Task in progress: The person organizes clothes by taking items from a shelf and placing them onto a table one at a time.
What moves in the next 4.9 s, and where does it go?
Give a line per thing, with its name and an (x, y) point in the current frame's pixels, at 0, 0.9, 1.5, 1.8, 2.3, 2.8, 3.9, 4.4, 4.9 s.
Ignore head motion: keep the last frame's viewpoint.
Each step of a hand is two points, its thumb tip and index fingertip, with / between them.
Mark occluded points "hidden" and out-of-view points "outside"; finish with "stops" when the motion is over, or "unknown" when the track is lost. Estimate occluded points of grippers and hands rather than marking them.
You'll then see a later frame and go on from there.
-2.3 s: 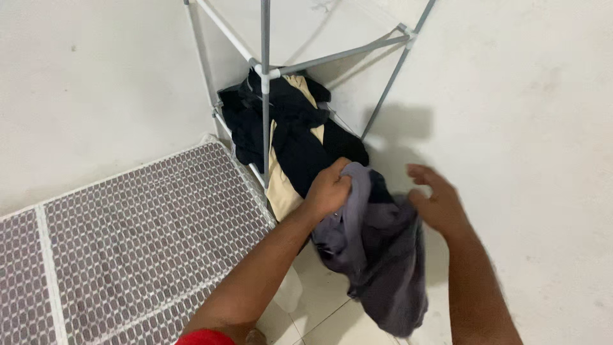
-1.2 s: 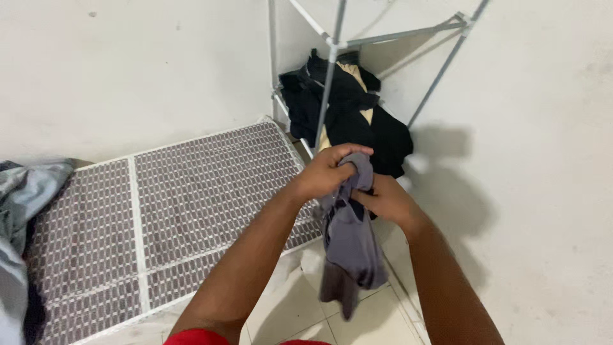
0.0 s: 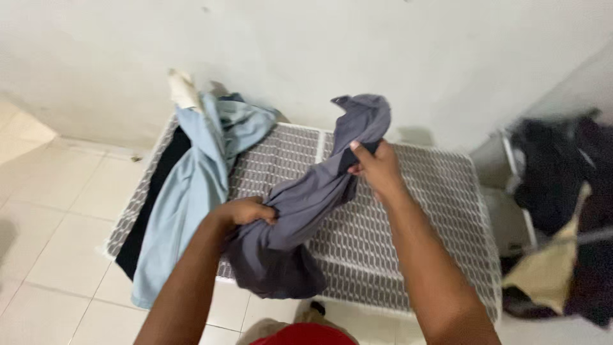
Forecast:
gray-purple shirt: (306, 203) (211, 190) (190, 167) stops
black shirt with striped collar trim: (586, 182) (586, 182) (586, 182) (586, 182) (586, 182) (586, 182) (580, 217) (607, 245) (607, 273)
left hand: (273, 218)/(272, 223) (207, 175)/(179, 142) (239, 184)/(219, 154) (281, 212)/(275, 185) (407, 275)/(404, 243) (524, 288)/(524, 256) outside/(595, 215) outside/(583, 207) outside
right hand: (355, 142)/(355, 143) (232, 126)/(243, 109) (313, 209)/(323, 198) (350, 251)/(358, 237) (466, 314)/(480, 303) (547, 302)/(559, 295) (586, 227)/(606, 218) outside outside

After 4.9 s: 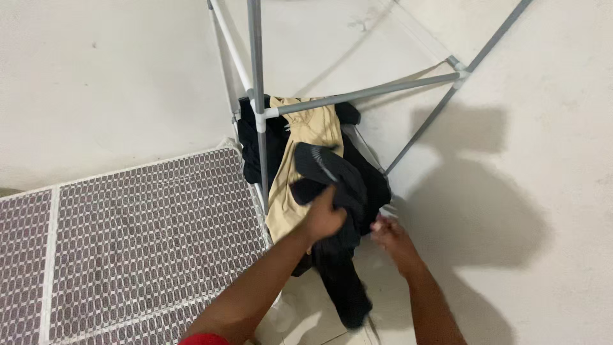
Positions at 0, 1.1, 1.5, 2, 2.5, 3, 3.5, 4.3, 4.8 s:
black shirt with striped collar trim: (335, 216) (278, 200) (147, 228) (7, 292) outside outside stops
beige shirt: (295, 163) (295, 163) (295, 163) (295, 163) (295, 163) (295, 163) (295, 163) (295, 163) (314, 168)
left hand: (342, 210)/(341, 188) (262, 266)/(268, 248) (85, 320)/(111, 299) outside outside outside outside (224, 245)/(212, 218) (305, 213)/(294, 191)
right hand: (373, 227)/(376, 219) (264, 178)/(272, 150) (84, 182)/(88, 162) outside outside (13, 268)/(29, 240) (123, 338)/(137, 323) (293, 207)/(296, 205) (336, 184)/(344, 178)

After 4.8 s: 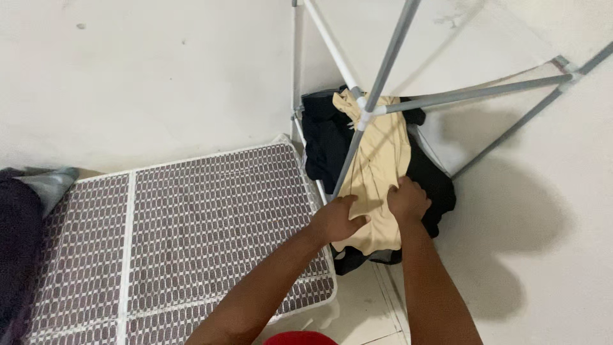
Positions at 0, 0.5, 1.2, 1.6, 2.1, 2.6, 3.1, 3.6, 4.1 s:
beige shirt: (375, 172) (385, 194) (395, 205) (392, 211) (334, 229) (146, 307) (16, 334) outside outside
left hand: (368, 220)/(354, 195) (384, 174)/(359, 173) (386, 230)/(382, 229) (397, 245)/(381, 196) (334, 284)/(334, 250) outside/(157, 317) outside outside outside
right hand: (393, 189)/(401, 183) (427, 245)/(409, 244) (389, 220)/(403, 184) (412, 207)/(413, 185) (344, 199)/(353, 166) (158, 239)/(156, 215) (72, 243)/(67, 225) outside (6, 248)/(9, 219)

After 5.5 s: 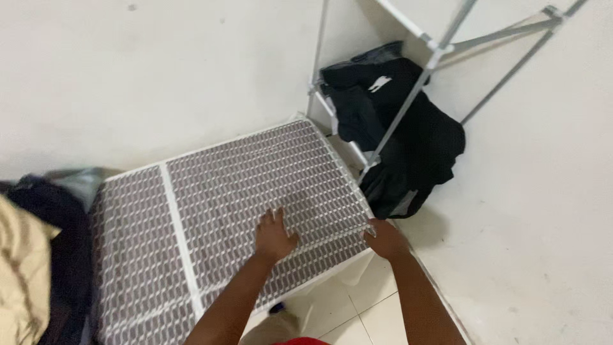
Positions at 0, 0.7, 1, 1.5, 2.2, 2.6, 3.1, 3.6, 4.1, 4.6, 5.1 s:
black polo with small white logos: (412, 125) (412, 125) (398, 132) (400, 128) (414, 141) (422, 139) (430, 129) (474, 126) (507, 155) (374, 211) (195, 225)
left hand: (297, 235)/(276, 207) (388, 183)/(379, 161) (401, 165)/(387, 146) (401, 127)/(376, 113) (379, 116)/(362, 115) (405, 122)/(406, 116) (403, 110)/(377, 98) (467, 104)/(459, 114) (472, 124)/(466, 119) (323, 229)/(332, 210) (207, 260)/(206, 238)
right hand: (364, 233)/(371, 219) (401, 146)/(409, 140) (398, 118)/(414, 107) (412, 105)/(413, 106) (431, 158)/(433, 162) (414, 113)/(418, 79) (453, 116)/(447, 94) (496, 112)/(500, 87) (533, 127)/(565, 93) (392, 166)/(417, 116) (152, 210)/(140, 167)

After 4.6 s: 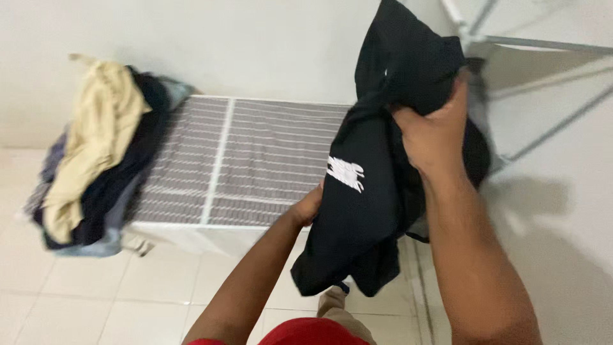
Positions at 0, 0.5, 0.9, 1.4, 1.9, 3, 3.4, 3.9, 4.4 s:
black polo with small white logos: (374, 163) (236, 120) (172, 92) (95, 119) (100, 150) (171, 128) stops
left hand: (330, 179)/(350, 179) (234, 170)/(242, 160) (194, 139)/(193, 126) (79, 149)/(98, 153) (114, 165)/(82, 146) (171, 181)/(147, 160) (276, 193)/(266, 168) (369, 196)/(361, 170) (398, 178)/(386, 165)
right hand: (390, 104)/(423, 57) (204, 67)/(209, 38) (130, 39)/(128, 28) (88, 47)/(90, 35) (134, 109)/(152, 87) (285, 212)/(299, 198) (373, 236)/(393, 225) (407, 220)/(428, 212) (421, 169)/(436, 167)

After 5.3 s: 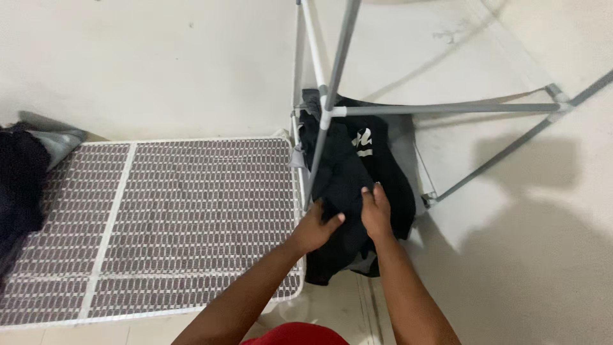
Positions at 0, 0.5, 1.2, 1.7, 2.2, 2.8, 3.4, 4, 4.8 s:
black T-shirt with large white lettering: (381, 168) (381, 168) (376, 179) (432, 220) (427, 243) (398, 219) (190, 192) (68, 218) outside
dark navy garment: (337, 187) (336, 195) (325, 189) (325, 189) (325, 189) (325, 189) (325, 189) (325, 189) hidden
left hand: (343, 215)/(325, 197) (353, 184)/(322, 177) (367, 220)/(347, 188) (391, 211)/(371, 161) (423, 224)/(411, 221) (383, 278)/(376, 252) (182, 280)/(190, 258) (52, 292)/(56, 272) outside
right hand: (366, 186)/(375, 179) (361, 207)/(363, 200) (395, 179)/(401, 183) (502, 229)/(499, 227) (457, 255)/(475, 209) (415, 202)/(418, 185) (156, 127)/(179, 117) (69, 153)/(90, 150) outside

